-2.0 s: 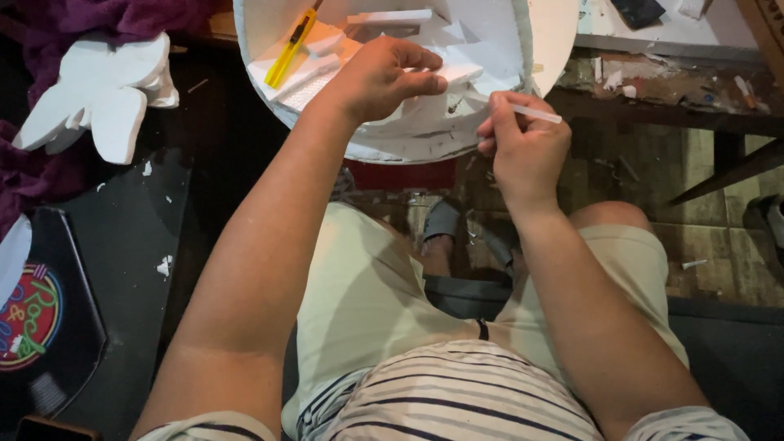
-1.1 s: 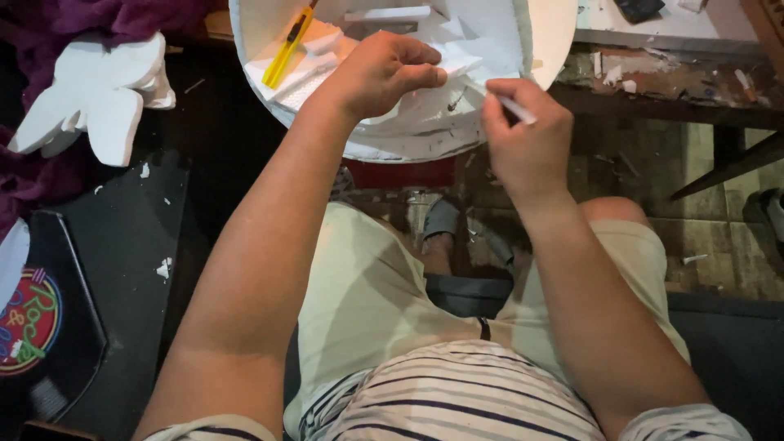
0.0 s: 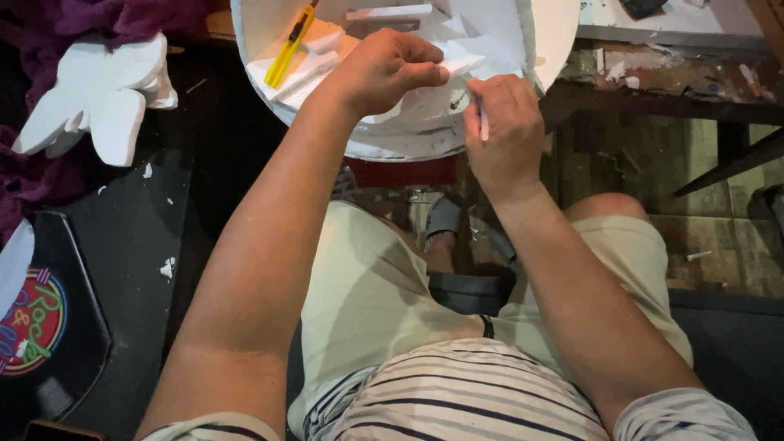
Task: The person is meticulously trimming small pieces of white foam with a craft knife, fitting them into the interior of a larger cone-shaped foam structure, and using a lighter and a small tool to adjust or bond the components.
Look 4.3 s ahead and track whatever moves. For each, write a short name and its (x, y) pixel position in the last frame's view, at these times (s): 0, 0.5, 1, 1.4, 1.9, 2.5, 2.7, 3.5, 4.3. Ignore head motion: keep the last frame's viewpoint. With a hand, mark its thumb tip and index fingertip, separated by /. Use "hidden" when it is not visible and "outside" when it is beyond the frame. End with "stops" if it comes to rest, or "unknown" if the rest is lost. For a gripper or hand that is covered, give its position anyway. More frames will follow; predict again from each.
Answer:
translucent glue stick: (479, 104) (478, 107) (491, 100) (496, 102) (492, 104) (494, 105) (507, 101) (607, 104) (529, 136)
white foam wedge panel: (456, 65) (456, 66) (456, 65) (456, 66) (457, 66) (457, 67) (456, 67) (458, 88) (457, 88)
left hand: (447, 74)/(438, 63) (447, 74)/(439, 63) (446, 76)/(438, 61) (448, 77)/(437, 61) (446, 79)/(438, 62) (447, 80)/(438, 63) (447, 79)/(438, 62) (448, 96)/(440, 71) (450, 116)/(444, 77)
right hand: (478, 101)/(472, 87) (466, 96)/(472, 81) (482, 90)/(490, 102) (480, 85)/(492, 110) (483, 101)/(485, 93) (482, 104)/(484, 104) (494, 91)/(493, 113) (599, 96)/(577, 103) (514, 94)/(512, 142)

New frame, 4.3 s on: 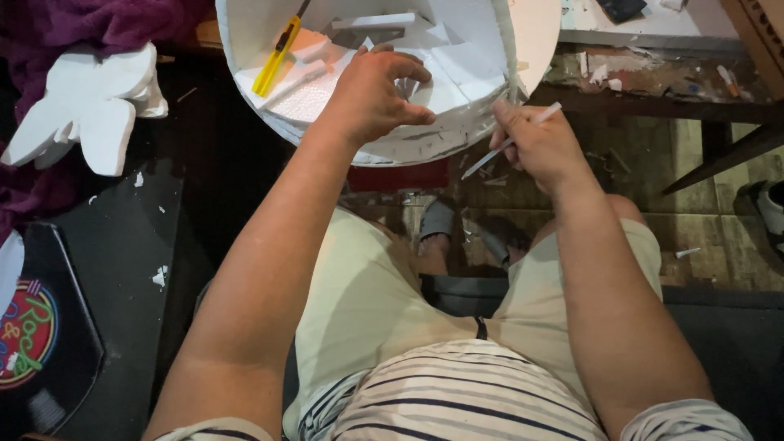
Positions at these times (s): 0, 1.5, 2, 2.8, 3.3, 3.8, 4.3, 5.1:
translucent glue stick: (512, 140) (514, 135) (500, 134) (497, 132) (498, 134) (496, 133) (533, 120) (532, 105)
white foam wedge panel: (441, 94) (440, 93) (440, 94) (440, 96) (439, 95) (439, 94) (423, 82) (423, 82)
left hand: (435, 122)/(428, 84) (425, 97)/(421, 67) (438, 126)/(420, 68) (436, 127)/(422, 69) (439, 127)/(422, 70) (438, 127)/(422, 69) (354, 99)/(345, 87) (439, 152)/(427, 102)
right hand: (496, 100)/(496, 147) (497, 101)/(492, 116) (478, 104)/(485, 126) (473, 106)/(485, 128) (472, 110)/(485, 129) (469, 107)/(489, 129) (526, 105)/(510, 112) (538, 104)/(517, 89)

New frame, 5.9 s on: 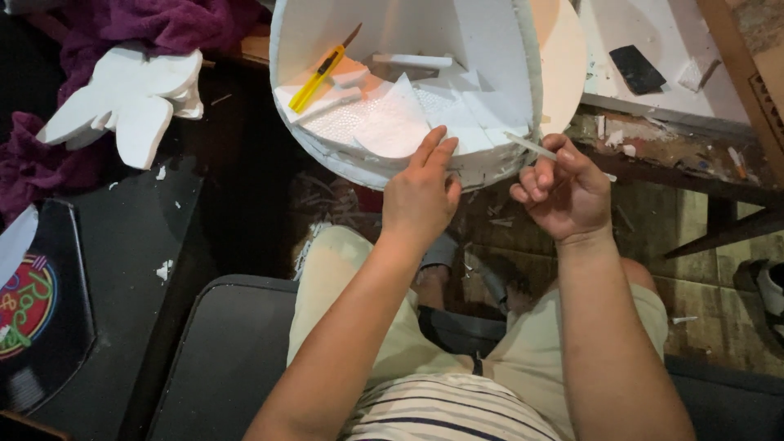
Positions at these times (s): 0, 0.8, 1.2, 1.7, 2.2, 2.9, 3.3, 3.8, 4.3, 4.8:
translucent glue stick: (559, 157) (539, 148) (534, 162) (524, 159) (525, 166) (533, 152) (544, 154) (542, 141) (555, 140) (553, 142)
yellow craft knife: (318, 77) (318, 77) (318, 77) (318, 77) (323, 72) (502, 158) (527, 161) (548, 166) stops
small angular white foam piece: (350, 75) (350, 75) (350, 75) (350, 75) (350, 75) (350, 75) (350, 75) (347, 75) (403, 118) (426, 134)
left hand: (449, 182)/(453, 147) (408, 159)/(395, 135) (402, 166)/(398, 147) (398, 154)/(392, 149) (320, 96)/(302, 78) (499, 179)/(492, 166) (429, 147)/(426, 141) (345, 88)/(352, 58) (408, 138)/(394, 107) (409, 157)/(426, 118)
right hand: (565, 155)/(548, 143) (556, 161)/(540, 137) (571, 145)/(547, 157) (546, 169)/(531, 154) (549, 164)/(534, 155) (511, 171)/(513, 149) (528, 164)/(522, 152) (551, 176)/(537, 160) (548, 171)/(545, 154) (542, 169)/(542, 154)

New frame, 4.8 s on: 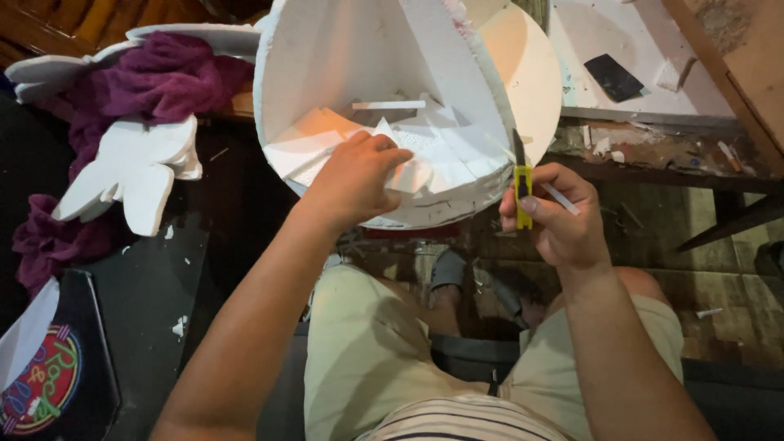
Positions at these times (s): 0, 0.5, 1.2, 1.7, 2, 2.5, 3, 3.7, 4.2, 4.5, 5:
translucent glue stick: (529, 175) (521, 180) (514, 181) (500, 177) (480, 176) (480, 177) (474, 171) (422, 156) (416, 152) (407, 152) hidden
yellow craft knife: (523, 194) (512, 198) (505, 201) (474, 192) (455, 191) (455, 194) (447, 190) (410, 190) (409, 188) (402, 189) (415, 179)
small angular white foam piece: (408, 176) (400, 214) (410, 203) (412, 200) (412, 203) (412, 203) (414, 203) (411, 208) stops
left hand: (395, 199)/(407, 161) (410, 233)/(392, 201) (412, 216)/(405, 220) (415, 208)/(409, 216) (414, 205)/(408, 217) (415, 203)/(414, 214) (424, 208)/(424, 214) (419, 210)/(420, 217) stops
right hand: (522, 202)/(520, 187) (512, 204)/(513, 188) (508, 207)/(506, 192) (482, 205)/(476, 187) (464, 202)/(458, 189) (462, 203)/(456, 189) (459, 201)/(451, 186) (440, 188)/(442, 190) (443, 191)/(447, 187) (431, 188)/(445, 190) (436, 172)/(436, 177)

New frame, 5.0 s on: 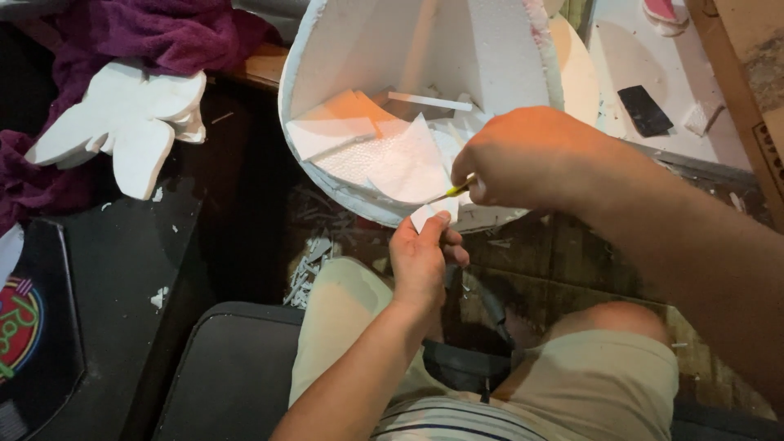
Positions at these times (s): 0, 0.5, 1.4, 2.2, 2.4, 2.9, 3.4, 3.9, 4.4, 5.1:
translucent glue stick: hidden hidden hidden hidden hidden hidden hidden (569, 216) (625, 202) (605, 208)
yellow craft knife: (459, 189) (459, 187) (458, 191) (470, 190) (481, 189) (483, 191) (538, 203) (536, 208) (594, 200) (571, 207)
small angular white foam piece: (435, 213) (435, 213) (433, 209) (433, 206) (435, 208) (434, 207) (431, 207) (427, 220) (330, 83) (367, 97)
left hand: (444, 215)/(442, 222) (445, 213)/(443, 221) (443, 211)/(441, 218) (444, 210)/(443, 216) (445, 210)/(445, 216) (444, 210)/(441, 216) (443, 199)/(443, 211) (439, 221)/(441, 224) (350, 102)/(336, 107) (441, 207)/(444, 186)
right hand: (480, 184)/(475, 187) (478, 176)/(464, 181) (472, 185)/(460, 187) (484, 184)/(472, 184) (502, 179)/(488, 181) (500, 186)/(488, 185) (557, 205)/(538, 208) (530, 219)/(535, 199) (597, 213)/(600, 196) (572, 217)/(581, 199)

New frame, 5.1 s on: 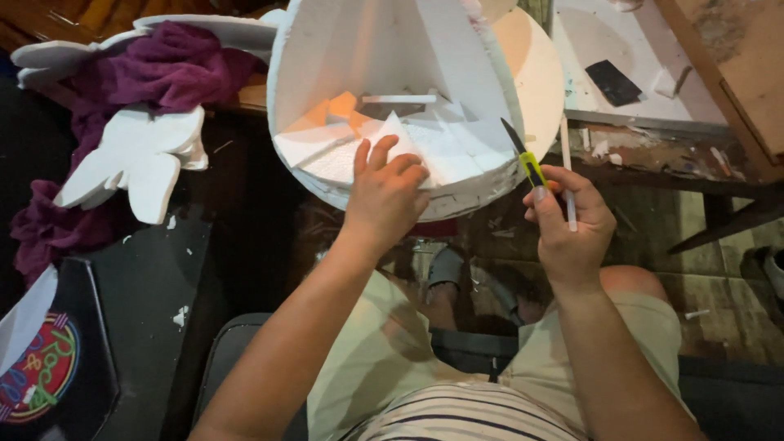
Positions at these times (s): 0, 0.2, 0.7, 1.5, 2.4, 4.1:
translucent glue stick: (567, 173) (563, 173) (538, 180) (387, 112) outside hidden
yellow craft knife: (535, 176) (532, 177) (510, 192) (373, 142) (388, 152) (388, 152)
tiny white foam chip: hidden hidden (320, 185) (364, 210) (386, 173) hidden
left hand: (423, 197)/(422, 177) (432, 191)/(426, 183) (317, 179)/(310, 178) (355, 217)/(359, 206) (377, 172)/(381, 162) (419, 200)/(418, 192)
right hand: (539, 186)/(545, 168) (535, 186)/(540, 169) (510, 203)/(516, 181) (397, 150)/(377, 148) outside outside

